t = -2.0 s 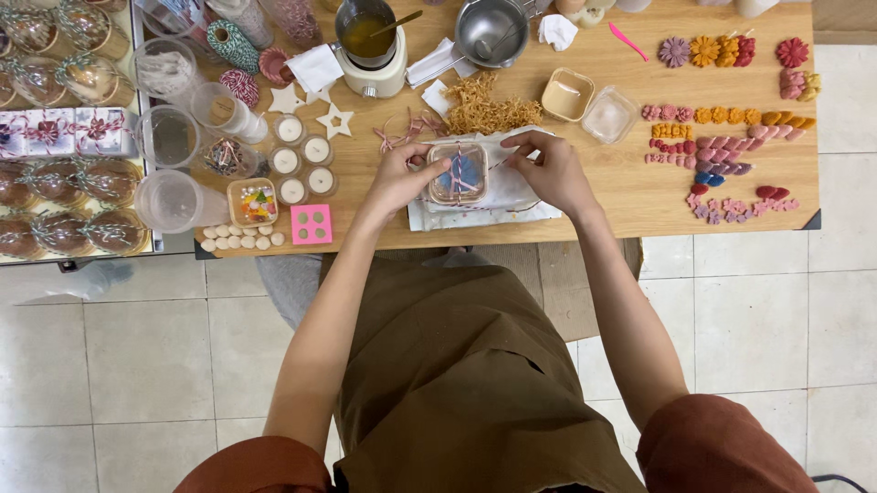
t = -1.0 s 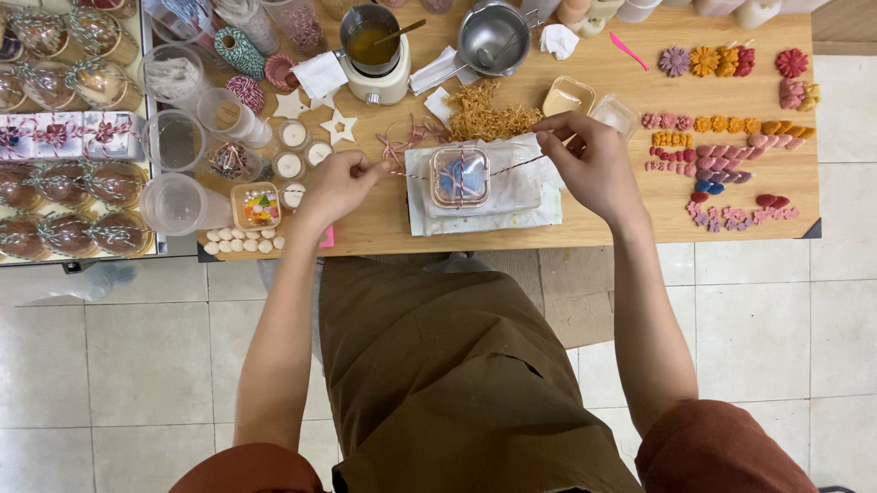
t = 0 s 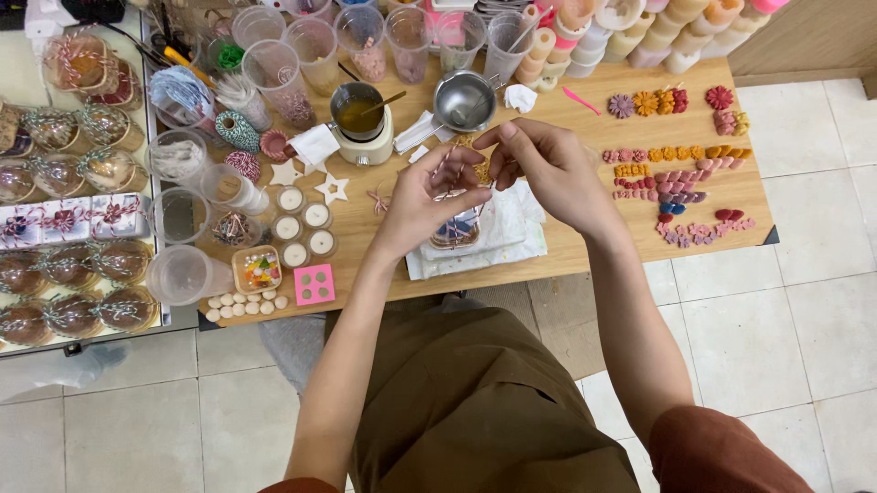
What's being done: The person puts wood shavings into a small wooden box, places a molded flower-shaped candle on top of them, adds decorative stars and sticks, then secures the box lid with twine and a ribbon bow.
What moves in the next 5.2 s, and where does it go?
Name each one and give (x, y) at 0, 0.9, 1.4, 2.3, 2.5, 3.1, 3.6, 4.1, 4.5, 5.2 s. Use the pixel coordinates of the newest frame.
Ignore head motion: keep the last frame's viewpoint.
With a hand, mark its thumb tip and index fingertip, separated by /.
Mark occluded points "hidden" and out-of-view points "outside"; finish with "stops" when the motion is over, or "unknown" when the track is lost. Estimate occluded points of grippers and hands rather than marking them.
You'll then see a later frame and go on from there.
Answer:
small wooden box with clear lid and blue flower candle: (455, 226) (455, 226) (455, 226) (455, 226) (455, 226) (455, 226) (424, 213) (433, 210) (427, 213) (423, 213)
red and white twine: (452, 178) (460, 174) (448, 188) (435, 214) (437, 220) (434, 226) (447, 223) stops
left hand: (483, 196)/(479, 165) (467, 183)/(471, 180) (453, 199)/(443, 193) (409, 231)/(398, 233) (399, 251)/(393, 249) (414, 256)/(417, 258) (409, 235)/(413, 238) (409, 235)/(413, 240) (410, 239)/(413, 242) (413, 248)/(406, 253)
right hand: (505, 128)/(479, 147) (482, 154)/(478, 158) (481, 175)/(465, 169) (475, 180)/(479, 181) (490, 167)/(494, 171) (460, 189)/(448, 173) (476, 220)/(481, 210) (465, 204)/(472, 207) (462, 197)/(471, 200) (471, 203)/(474, 199)

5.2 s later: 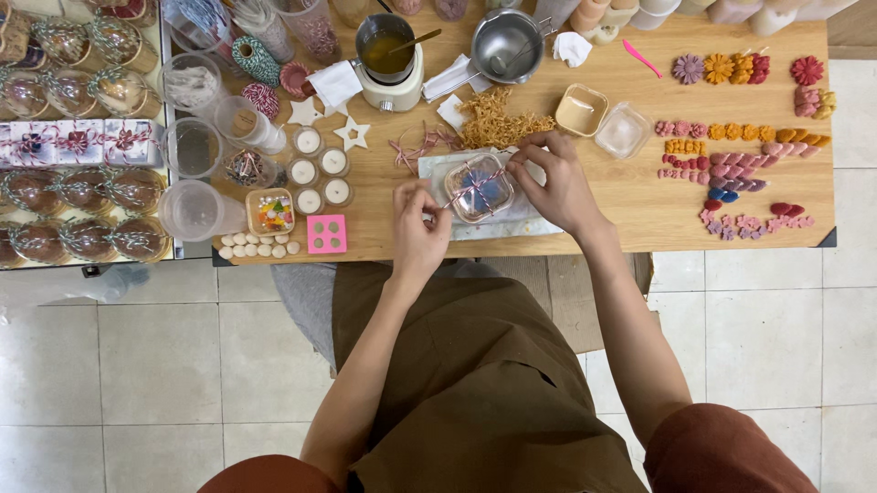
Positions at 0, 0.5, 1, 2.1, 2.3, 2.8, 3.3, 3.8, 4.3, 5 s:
left hand: (444, 209)/(436, 213) (469, 195)/(466, 203) (471, 176)/(479, 182) (477, 182)/(474, 170) (473, 178)/(473, 173) (487, 186)/(487, 183) (481, 189)/(488, 183) (481, 188)/(481, 185) (484, 195)/(479, 193) (474, 192)/(468, 188)
right hand: (512, 166)/(517, 161) (513, 177)/(511, 174) (509, 169)/(507, 171) (503, 164)/(499, 166) (498, 166)/(496, 167) (498, 165)/(492, 157) (491, 186)/(484, 173) (494, 178)/(501, 176) (492, 199)/(495, 192) (488, 196)/(489, 192)

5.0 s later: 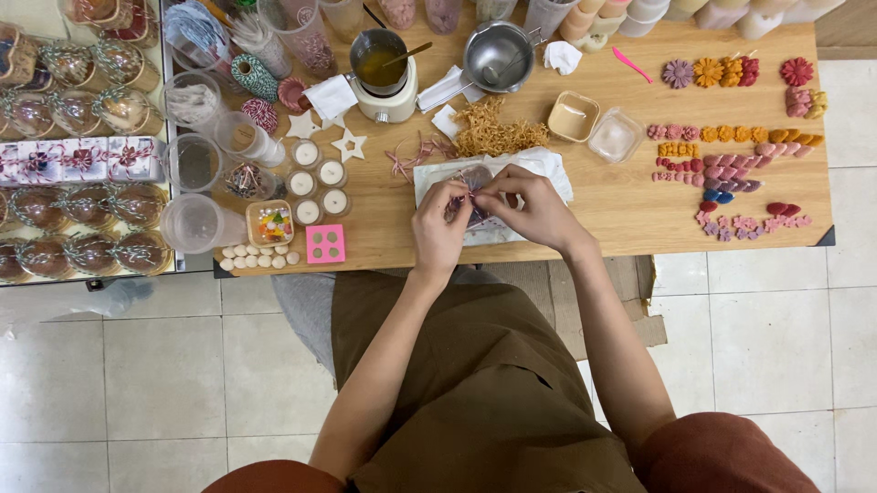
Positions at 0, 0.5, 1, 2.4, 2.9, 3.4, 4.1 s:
left hand: (469, 198)/(463, 194) (471, 200)/(466, 195) (472, 200)/(466, 196) (457, 218)/(446, 208) (478, 243)/(454, 223) (489, 226)/(445, 189) (480, 226)/(438, 181)
right hand: (483, 201)/(484, 197) (485, 201)/(476, 186) (493, 188)/(499, 190) (517, 182)/(516, 169) (522, 193)/(521, 182) (502, 216)/(507, 209) (502, 215)/(511, 212)

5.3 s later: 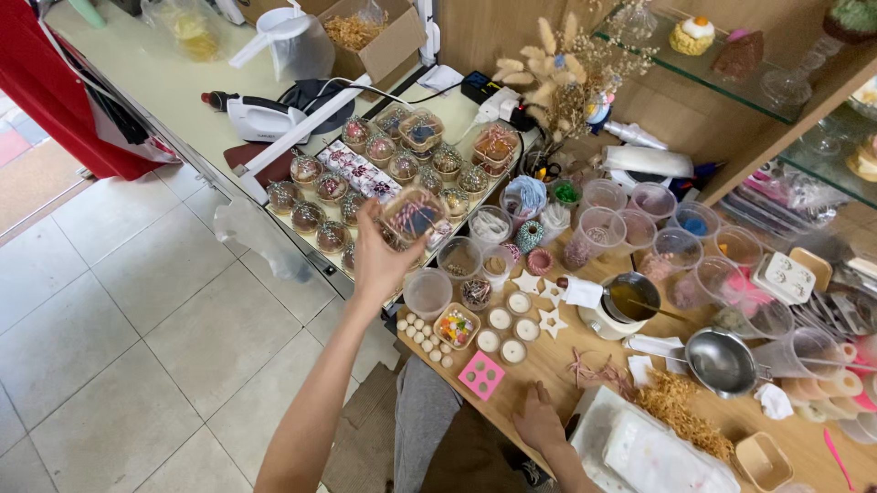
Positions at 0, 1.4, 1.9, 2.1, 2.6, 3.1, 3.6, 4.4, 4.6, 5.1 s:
small wooden box with clear lid and blue flower candle: (411, 218) (361, 100) (378, 93) (379, 95) (377, 101) (379, 99) (430, 99) hidden hidden hidden
red and white twine: (410, 216) (360, 98) (377, 92) (378, 93) (376, 100) (379, 96) (431, 96) hidden hidden hidden
empty small wooden box: (762, 460) (762, 460) (762, 460) (762, 460) (762, 460) (762, 460) (762, 460) (762, 460) (762, 460) outside
left hand: (426, 239)/(375, 198) (378, 117)/(338, 94) (393, 112)/(362, 92) (393, 114)/(361, 94) (385, 114)/(357, 101) (395, 104)/(351, 80) (525, 316)/(515, 279) (604, 466)/(608, 433) outside/(654, 466) outside/(667, 478)
right hand: (515, 412)/(535, 382) (497, 427)/(514, 379) unknown

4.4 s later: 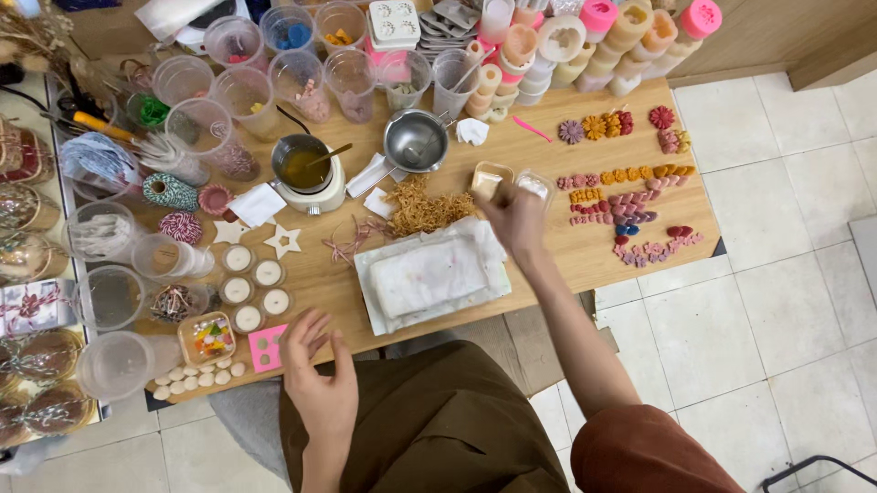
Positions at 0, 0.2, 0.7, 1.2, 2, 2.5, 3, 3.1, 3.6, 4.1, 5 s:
empty small wooden box: (489, 182) (489, 182) (491, 175) (499, 168) (471, 211) (432, 269) stops
bunch of wood shavings: (426, 207) (426, 207) (426, 207) (426, 207) (426, 207) (426, 207) (416, 198) (419, 200) (425, 187) (444, 177) (564, 78)
left hand: (335, 333)/(312, 311) (379, 322)/(356, 296) (388, 324)/(367, 298) (389, 323)/(366, 293) (385, 335)/(367, 306) (384, 341)/(365, 312) (359, 351)/(338, 323) (351, 354)/(330, 327) (375, 289)/(356, 258) (442, 205)/(435, 189) (454, 204)/(445, 154)
right hand: (468, 203)/(486, 208) (495, 210)/(502, 154) (488, 204)/(497, 152) (498, 192)/(510, 146) (475, 251)/(470, 183) (435, 295)/(423, 223) (383, 193)/(417, 171) (385, 197)/(404, 172) (434, 177)/(435, 159) (451, 163)/(444, 162) (579, 85)/(574, 74)

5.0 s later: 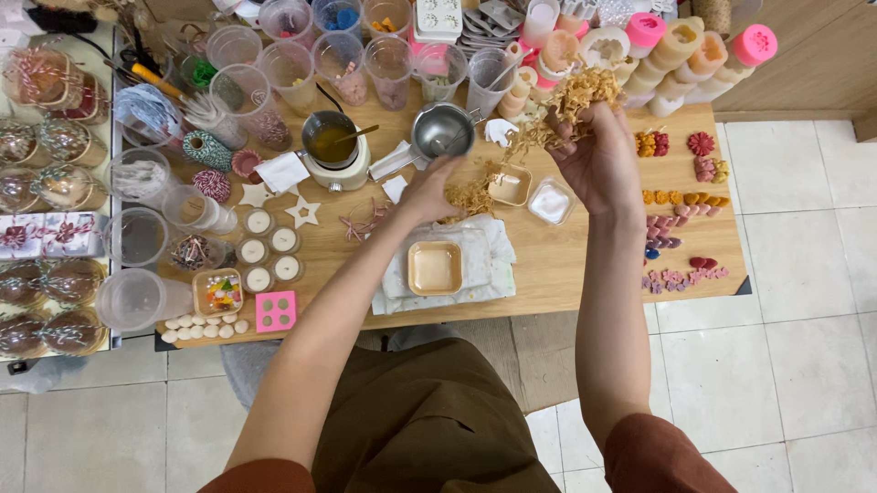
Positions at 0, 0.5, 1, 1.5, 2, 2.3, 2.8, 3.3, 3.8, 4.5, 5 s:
bunch of wood shavings: (578, 103) (593, 98) (606, 87) (466, 142) (360, 223) (350, 224) (378, 223) (383, 263) hidden hidden hidden
left hand: (458, 213)/(456, 163) (450, 199)/(448, 198) (438, 204)/(430, 160) (418, 160)/(459, 159) (349, 199)/(351, 168) (325, 199)/(369, 174) (359, 204)/(395, 190) (384, 221)/(389, 176) (385, 231)/(410, 197) (426, 245)/(459, 223) (426, 254)/(457, 239)
right hand: (579, 111)/(575, 99) (596, 112)/(591, 104) (609, 106)/(604, 93) (485, 139)/(478, 124) (365, 195)/(368, 190) (351, 223)/(358, 202) (349, 239)/(370, 187) (374, 250)/(357, 202) (383, 264)/(368, 225) (418, 257)/(399, 217) (422, 255)/(407, 220)

